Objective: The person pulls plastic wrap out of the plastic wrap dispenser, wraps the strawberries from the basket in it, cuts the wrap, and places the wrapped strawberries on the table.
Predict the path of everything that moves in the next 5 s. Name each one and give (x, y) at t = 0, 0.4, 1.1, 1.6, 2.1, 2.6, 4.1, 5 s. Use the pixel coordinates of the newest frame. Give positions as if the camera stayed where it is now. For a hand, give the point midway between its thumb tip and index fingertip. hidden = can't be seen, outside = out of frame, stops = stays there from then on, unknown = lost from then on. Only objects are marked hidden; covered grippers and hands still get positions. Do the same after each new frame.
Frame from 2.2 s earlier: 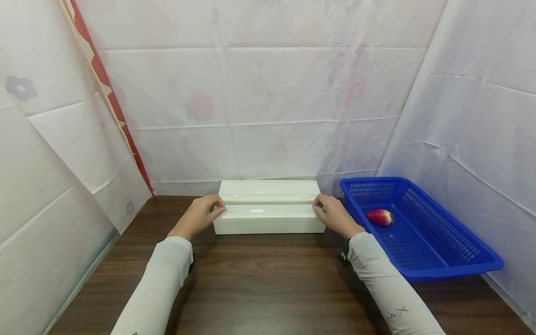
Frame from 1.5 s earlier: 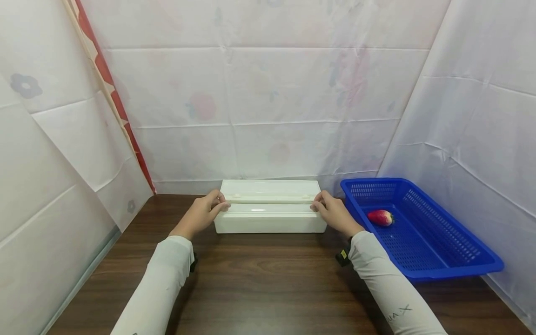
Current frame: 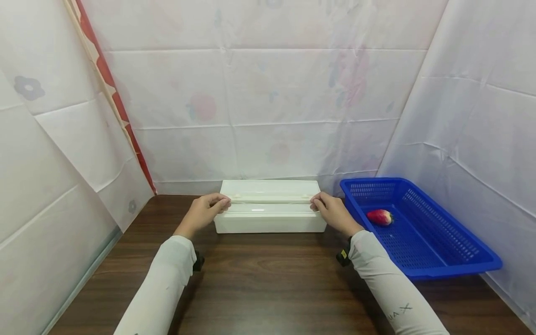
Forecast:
left hand: (221, 203) (220, 200) (220, 198) (220, 195) (219, 194) (218, 192) (216, 188) (214, 187)
right hand: (306, 202) (308, 199) (309, 196) (310, 195) (311, 194) (312, 192) (314, 188) (317, 187)

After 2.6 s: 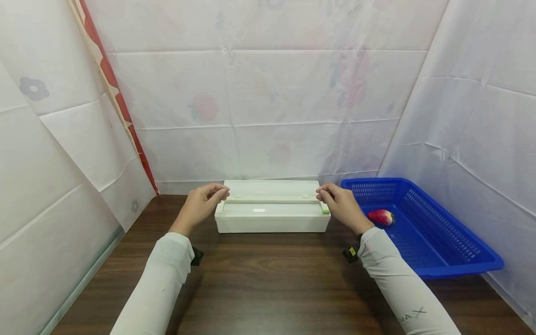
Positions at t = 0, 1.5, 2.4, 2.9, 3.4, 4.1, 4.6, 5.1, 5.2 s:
left hand: (220, 192) (218, 188) (216, 186) (215, 184) (214, 183) (213, 180) stops
right hand: (313, 192) (315, 188) (318, 187) (319, 185) (320, 184) (322, 183) stops

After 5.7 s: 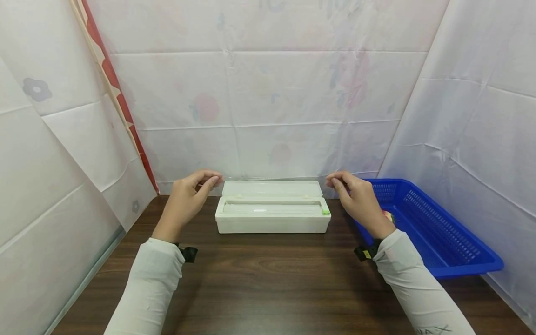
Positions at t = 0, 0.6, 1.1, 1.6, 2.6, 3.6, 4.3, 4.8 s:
left hand: (211, 179) (211, 178) (210, 177) (209, 176) (208, 174) (205, 173) (205, 170) (204, 169)
right hand: (324, 180) (325, 180) (326, 179) (328, 178) (329, 176) (331, 171) (332, 170) (334, 168)

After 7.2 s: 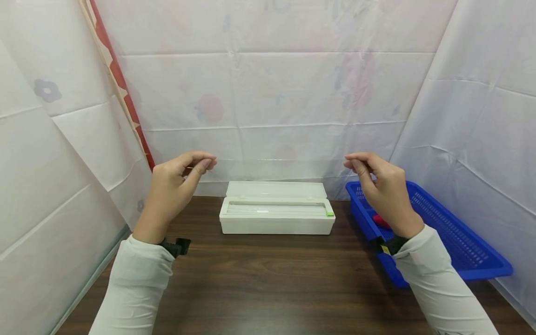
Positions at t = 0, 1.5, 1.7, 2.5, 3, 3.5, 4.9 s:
clear plastic wrap: (279, 185) (279, 184) (279, 184) (279, 185) (280, 188) (280, 195) (280, 219)
left hand: (204, 161) (202, 157) (202, 157) (201, 162) (199, 166) (197, 174) (209, 197)
right hand: (345, 160) (348, 157) (348, 157) (351, 159) (353, 165) (358, 170) (356, 211)

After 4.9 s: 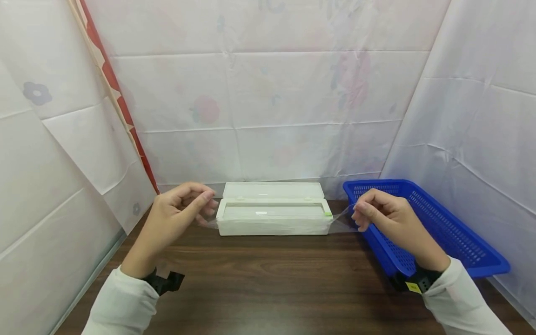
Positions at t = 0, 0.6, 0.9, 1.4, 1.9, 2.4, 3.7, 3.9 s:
clear plastic wrap: (276, 220) (278, 237) (278, 245) (279, 252) (277, 252) (277, 261) (276, 270) (276, 272)
left hand: (204, 199) (211, 217) (214, 228) (216, 247) (216, 258) (216, 284) (210, 307) (210, 308)
right hand: (353, 210) (342, 232) (334, 254) (333, 258) (332, 256) (331, 277) (331, 301) (332, 300)

